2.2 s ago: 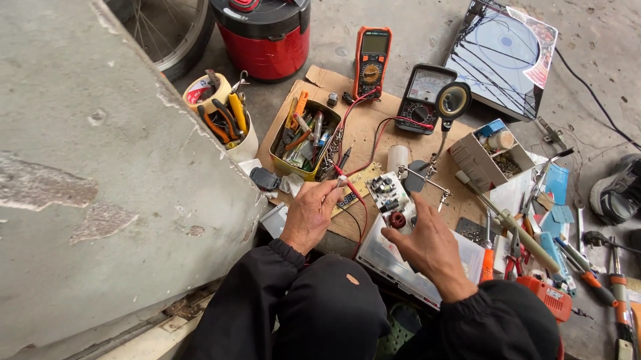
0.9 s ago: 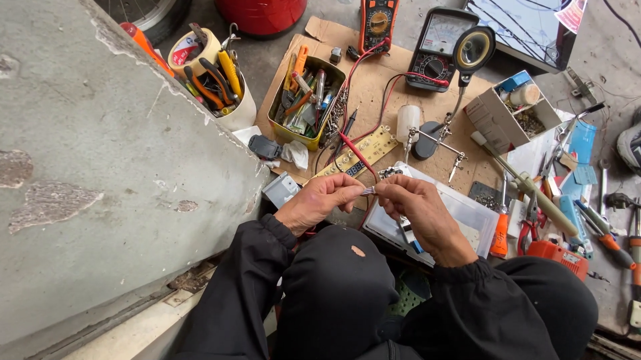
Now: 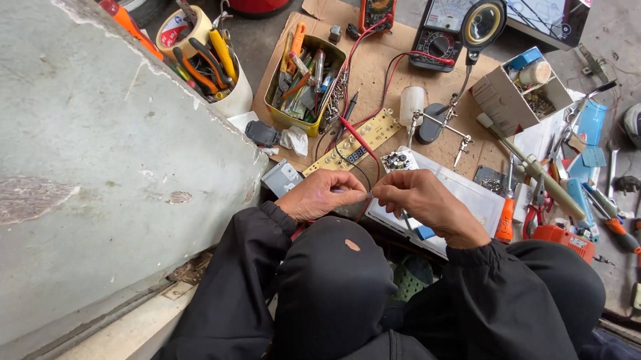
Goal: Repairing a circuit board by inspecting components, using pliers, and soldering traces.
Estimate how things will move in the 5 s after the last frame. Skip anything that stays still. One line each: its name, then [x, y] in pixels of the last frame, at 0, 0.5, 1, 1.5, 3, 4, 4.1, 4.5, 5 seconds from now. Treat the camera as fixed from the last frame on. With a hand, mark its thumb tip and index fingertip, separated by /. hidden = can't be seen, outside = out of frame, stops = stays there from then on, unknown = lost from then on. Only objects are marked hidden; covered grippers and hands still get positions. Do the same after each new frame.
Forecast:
white circuit board with copper coil and blue block: [409, 188] [409, 188] [409, 188] [424, 188] [387, 189] [417, 191] [416, 192] [423, 190] [429, 191]
short ribbon cable with white connectors: [369, 194] [357, 224] [350, 197] [341, 190] hidden [307, 183] [303, 185] [318, 195] [327, 186]
left hand: [366, 195]/[367, 193] [353, 224]/[352, 225] [346, 197]/[349, 200] [362, 193]/[358, 197] [347, 174]/[337, 184] [343, 196]/[321, 169] [334, 191]/[321, 170] [323, 167]/[330, 167] [355, 187]/[345, 159]
right hand: [375, 195]/[375, 200] [360, 224]/[361, 225] [415, 248]/[411, 248] [403, 208]/[439, 182] [387, 236]/[404, 219] [414, 198]/[408, 193] [412, 200]/[407, 195] [428, 199]/[421, 195] [433, 199]/[426, 195]

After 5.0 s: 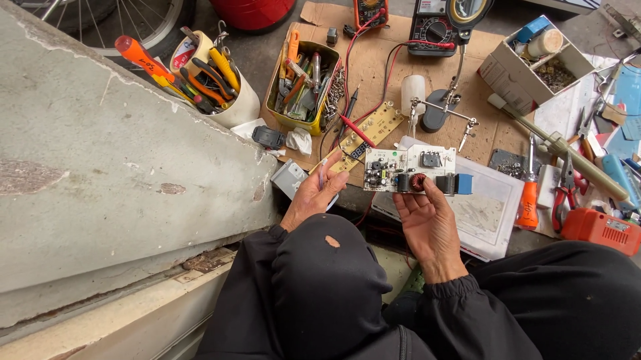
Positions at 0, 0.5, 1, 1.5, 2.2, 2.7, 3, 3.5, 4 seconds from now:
white circuit board with copper coil and blue block: [416, 172] [413, 172] [413, 171] [412, 171] [411, 172] [406, 172] [403, 174] [401, 178] [397, 186]
short ribbon cable with white connectors: [322, 177] [325, 200] [337, 170] [336, 183] [345, 181] [345, 184] [344, 182] [342, 178] [340, 176]
left hand: [346, 175]/[339, 150] [324, 167]/[334, 169] [342, 174]/[339, 155] [337, 172]/[344, 166] [346, 180]/[346, 174] [345, 179]/[342, 177] stops
right hand: [427, 182]/[422, 179] [425, 184]/[419, 180] [426, 183]/[419, 179] [415, 187]/[414, 181] [412, 189]/[412, 180] [406, 190]/[409, 181] [405, 190]/[408, 180] [401, 198]/[406, 184] [390, 200]/[396, 191]

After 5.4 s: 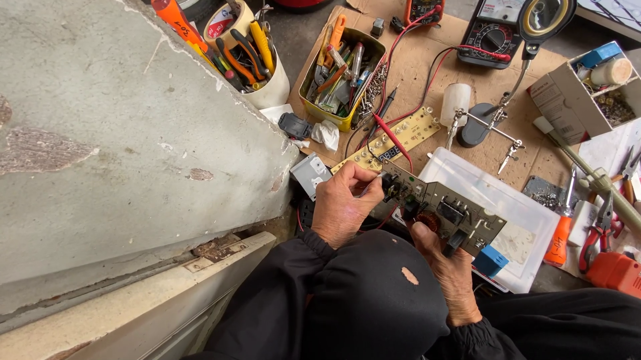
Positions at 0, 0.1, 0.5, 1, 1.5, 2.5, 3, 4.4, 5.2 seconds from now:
white circuit board with copper coil and blue block: [441, 212] [441, 212] [446, 210] [445, 203] [438, 201] [452, 200] [461, 201] [466, 182] [436, 173]
short ribbon cable with white connectors: [379, 177] [379, 178] [380, 184] [378, 183] [377, 183] [382, 193] [385, 198] [388, 209] [399, 218]
left hand: [379, 184]/[373, 184] [380, 184]/[373, 184] [379, 189]/[373, 189] [377, 186]/[371, 190] [373, 182]/[374, 179] [378, 194]/[380, 188] [383, 205]/[381, 192] [385, 214]/[388, 202] [397, 219]/[400, 215]
right hand: [415, 226]/[421, 217] [415, 227]/[427, 201] [426, 230]/[450, 197] [436, 217]/[426, 208] [454, 219]/[438, 212] [455, 210]/[449, 214] [455, 222]/[454, 216] [446, 189]/[444, 197] [453, 175]/[435, 161]

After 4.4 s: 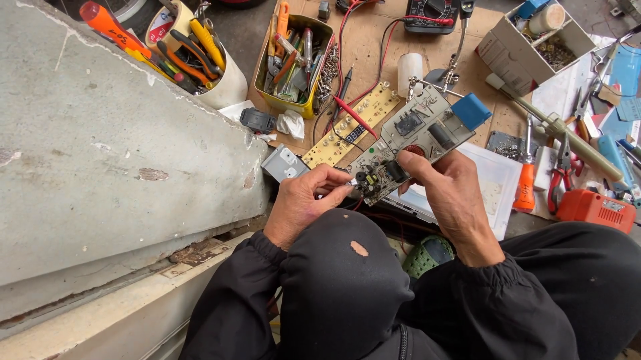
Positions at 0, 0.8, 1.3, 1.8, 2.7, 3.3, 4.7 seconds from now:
white circuit board with copper coil and blue block: [416, 142] [390, 140] [381, 141] [379, 139] [370, 138] [370, 139] [376, 140]
short ribbon cable with white connectors: [352, 183] [362, 190] [349, 193] [350, 199] [348, 195] [347, 194] [350, 189]
left hand: [349, 188]/[350, 177] [360, 191]/[363, 186] [350, 196]/[350, 196] [350, 199]/[345, 207] [345, 191]/[344, 200] [346, 190]/[347, 199] [347, 193]/[352, 198]
right hand: [398, 152]/[399, 161] [404, 138]/[390, 130] [408, 148]/[362, 140] [402, 153]/[365, 139] [390, 152]/[357, 141] [391, 153]/[358, 142] [397, 151]/[359, 143]

